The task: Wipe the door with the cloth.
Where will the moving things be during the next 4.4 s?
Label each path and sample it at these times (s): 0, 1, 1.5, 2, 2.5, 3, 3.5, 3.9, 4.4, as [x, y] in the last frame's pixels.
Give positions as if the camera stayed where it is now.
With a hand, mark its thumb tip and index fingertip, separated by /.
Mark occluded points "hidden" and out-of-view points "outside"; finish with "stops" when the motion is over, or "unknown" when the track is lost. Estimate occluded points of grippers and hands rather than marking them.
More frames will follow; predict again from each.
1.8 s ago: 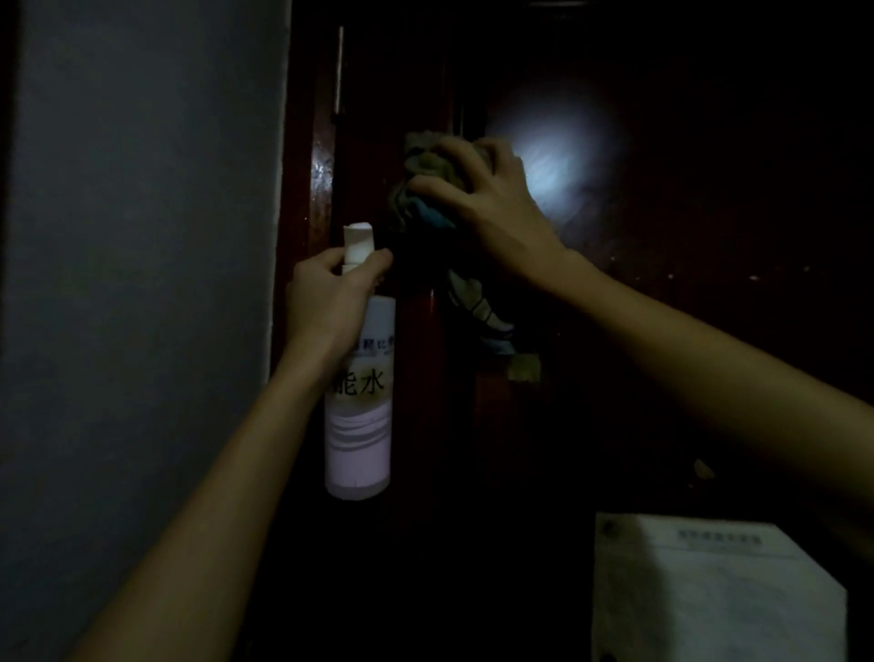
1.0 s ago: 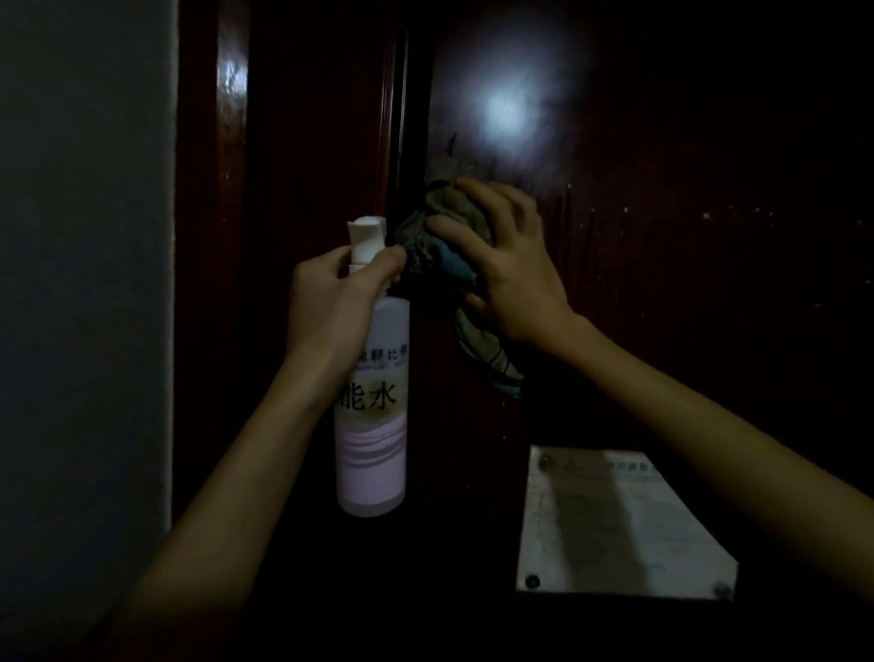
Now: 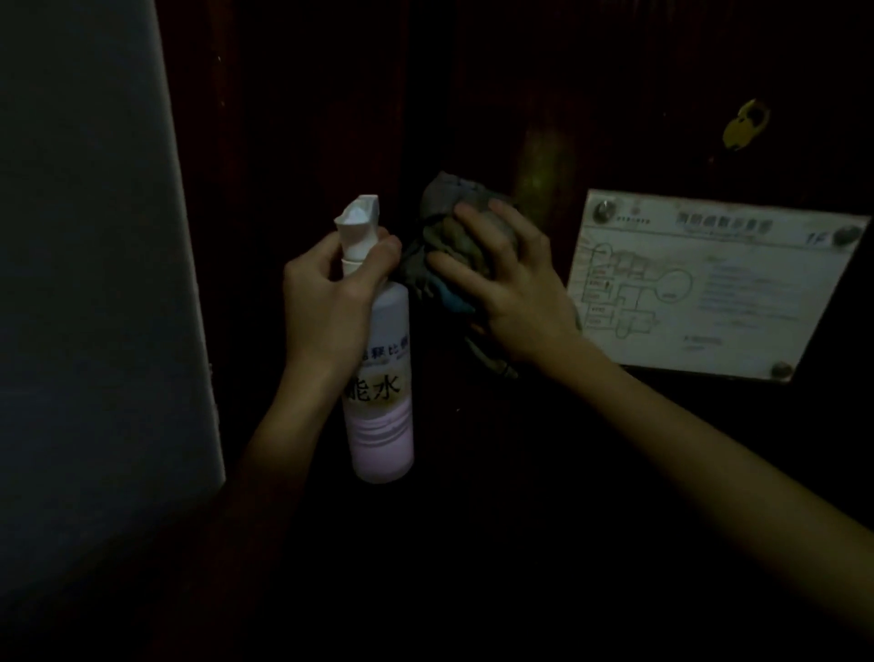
white spray bottle with pink cleaner: [377, 358] [358, 513] [379, 294] outside outside [539, 140] [554, 88] outside outside
blue-green patterned cloth: [457, 262] [460, 466] [486, 236] outside outside [621, 90] [650, 150] outside outside
left hand: [390, 236]/[396, 239] [375, 384]/[381, 379] [394, 135]/[406, 140] outside outside outside outside outside outside
right hand: [446, 297]/[439, 247] [479, 475]/[447, 474] [483, 238]/[449, 196] outside outside [612, 145]/[604, 33] [643, 160]/[617, 105] outside outside

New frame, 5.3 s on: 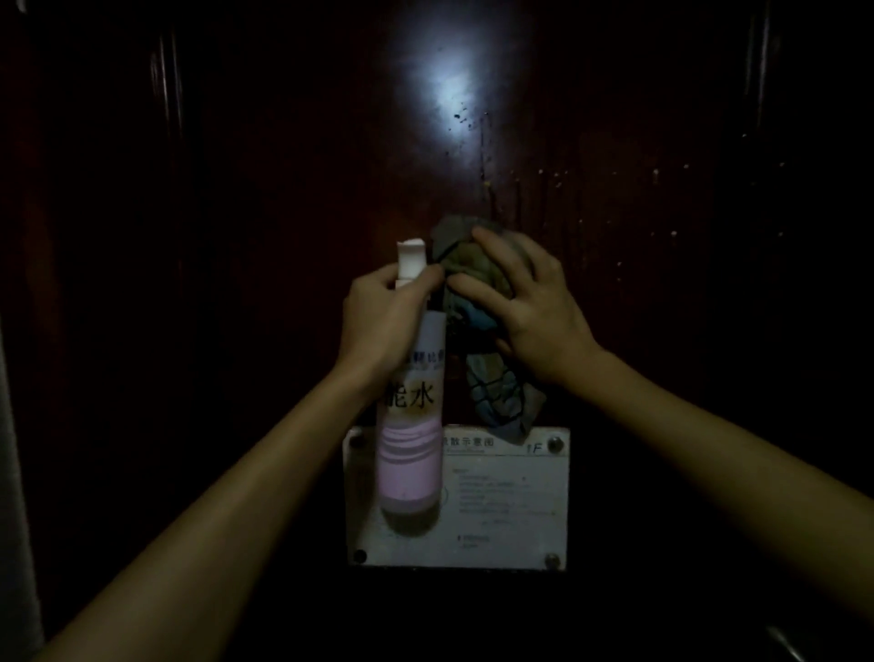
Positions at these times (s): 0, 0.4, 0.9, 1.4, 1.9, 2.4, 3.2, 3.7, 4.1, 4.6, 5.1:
white spray bottle with pink cleaner: [414, 382] [448, 432] [432, 468] [421, 378] [398, 272] [416, 286] [485, 413] [502, 411] [531, 314] [551, 347] [573, 493]
blue-green patterned cloth: [481, 317] [512, 369] [511, 418] [510, 291] [506, 80] [516, 97] [570, 381] [583, 394] [644, 150] [670, 188] [652, 432]
left hand: [446, 263]/[450, 279] [471, 316]/[469, 324] [457, 346]/[459, 364] [456, 247]/[455, 270] [439, 138]/[441, 168] [453, 156]/[451, 190] [527, 286]/[526, 311] [544, 290]/[543, 313] [575, 189]/[572, 216] [598, 226]/[595, 253] [593, 382]/[595, 397]
right hand: [485, 317]/[459, 267] [500, 405]/[482, 323] [534, 441]/[494, 384] [521, 311]/[498, 235] [504, 83]/outside [516, 110]/[537, 18] [572, 408]/[570, 333] [595, 408]/[582, 350] [657, 163]/[663, 77] [675, 204]/[683, 124] [674, 456]/[657, 394]

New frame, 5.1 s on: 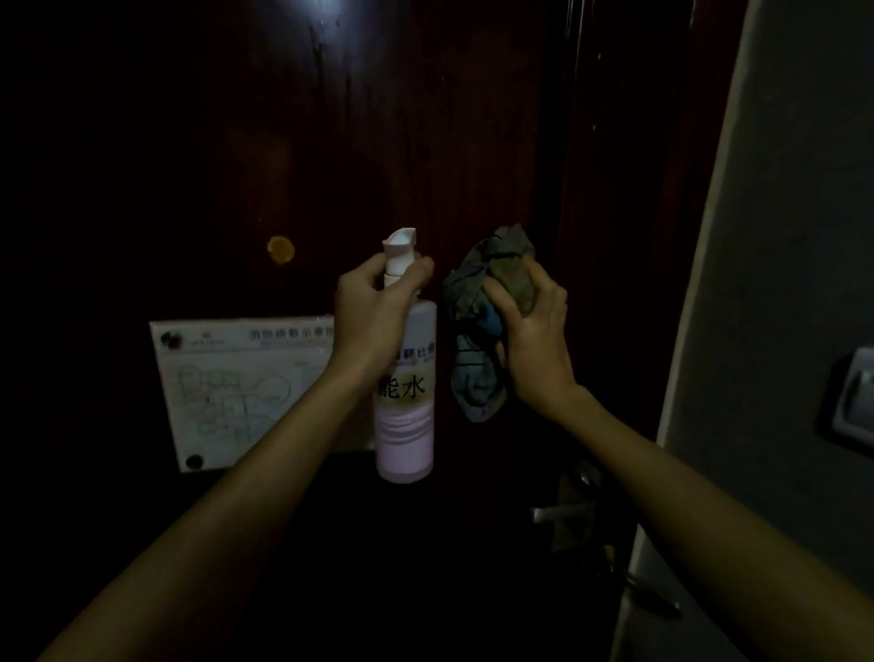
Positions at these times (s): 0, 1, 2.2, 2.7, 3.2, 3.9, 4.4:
white spray bottle with pink cleaner: [406, 366] [358, 418] [378, 373] [446, 169] [506, 140] [526, 286] [520, 270]
blue-green patterned cloth: [485, 314] [449, 306] [454, 319] [616, 67] [628, 45] [594, 319] [585, 284]
left hand: [424, 258]/[428, 275] [375, 305]/[381, 318] [409, 251]/[414, 270] outside/[494, 32] outside/[562, 6] [558, 164]/[563, 179] [559, 138]/[558, 166]
right hand: [504, 336]/[487, 275] [471, 327]/[457, 262] [444, 326]/[462, 262] [615, 59]/outside [613, 40]/outside [584, 357]/[598, 291] [585, 317]/[589, 246]

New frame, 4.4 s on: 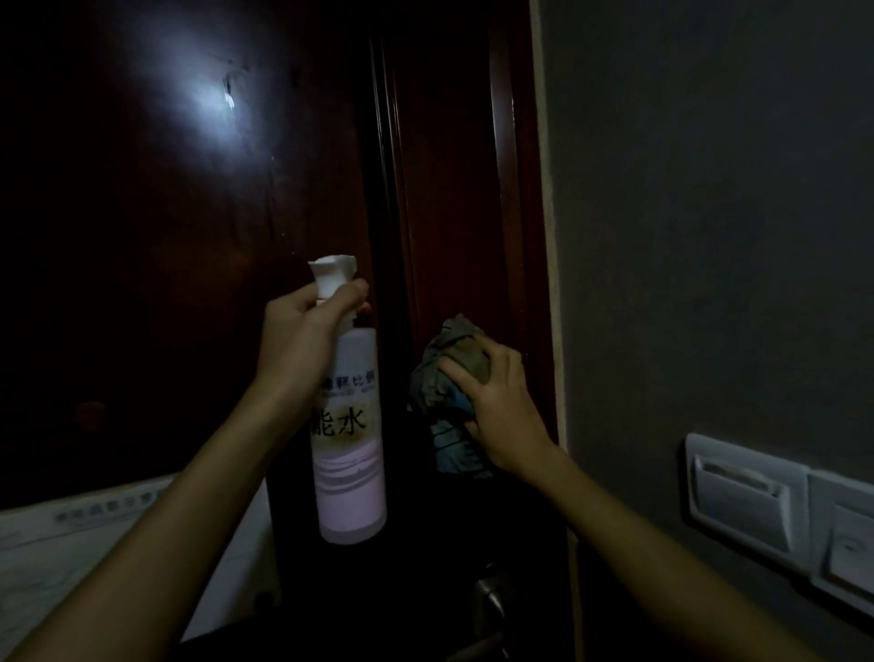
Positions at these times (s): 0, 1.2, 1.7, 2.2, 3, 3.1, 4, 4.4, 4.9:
white spray bottle with pink cleaner: [345, 407] [380, 417] [359, 345] [269, 327] outside outside outside outside outside
blue-green patterned cloth: [452, 389] [474, 409] [444, 314] [362, 182] outside outside outside outside [335, 567]
left hand: [363, 278]/[370, 301] [394, 286]/[399, 312] [377, 212]/[384, 235] [288, 183]/[294, 208] outside outside outside outside [141, 625]/[150, 607]
right hand: [463, 420]/[443, 355] [485, 446]/[467, 379] [453, 323]/[441, 254] [361, 187]/[363, 107] outside outside outside outside [348, 585]/[311, 553]

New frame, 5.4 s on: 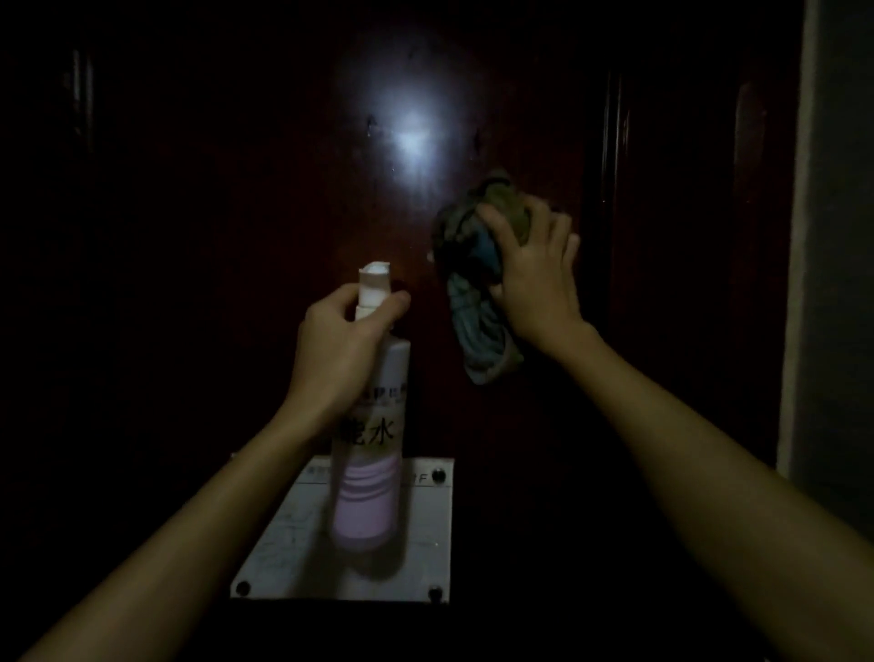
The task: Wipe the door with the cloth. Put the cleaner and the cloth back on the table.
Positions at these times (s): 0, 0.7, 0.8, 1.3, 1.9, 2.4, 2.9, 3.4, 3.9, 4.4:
white spray bottle with pink cleaner: [371, 415] [282, 550] [291, 608] hidden hidden hidden hidden hidden hidden hidden
blue-green patterned cloth: [481, 266] [444, 422] [460, 482] hidden hidden hidden hidden hidden hidden hidden
left hand: [402, 289]/[403, 309] [332, 420]/[329, 411] [342, 475]/[344, 457] unknown
right hand: [485, 284]/[483, 206] [468, 435]/[449, 352] [485, 493]/[471, 402] unknown

